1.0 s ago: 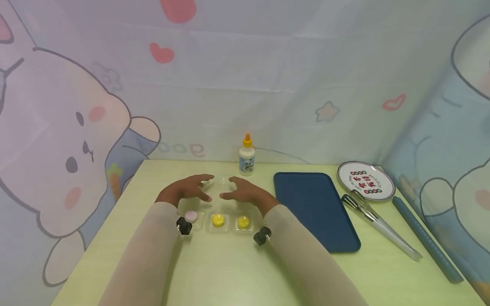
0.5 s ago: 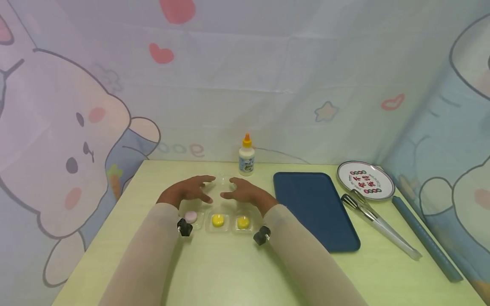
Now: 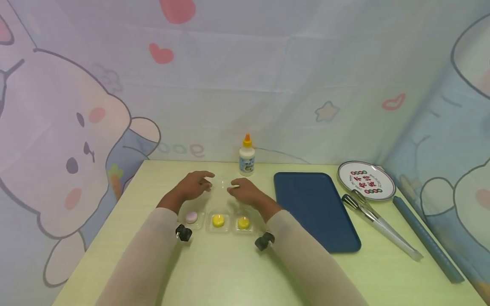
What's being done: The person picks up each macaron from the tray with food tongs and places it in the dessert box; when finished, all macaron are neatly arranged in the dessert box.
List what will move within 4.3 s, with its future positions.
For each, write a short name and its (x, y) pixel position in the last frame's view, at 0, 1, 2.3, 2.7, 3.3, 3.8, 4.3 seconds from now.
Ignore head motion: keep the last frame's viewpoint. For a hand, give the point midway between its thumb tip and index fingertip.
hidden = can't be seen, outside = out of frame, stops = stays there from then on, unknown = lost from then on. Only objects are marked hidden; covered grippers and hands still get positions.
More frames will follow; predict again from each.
clear plastic dessert box lid: (220, 185) (221, 189) (213, 194) (205, 200) (194, 211) (192, 215) (192, 217)
left hand: (214, 178) (214, 180) (207, 190) (201, 194) (192, 205) (189, 210) (190, 212)
right hand: (229, 184) (231, 180) (217, 194) (211, 198) (201, 208) (200, 213) (200, 214)

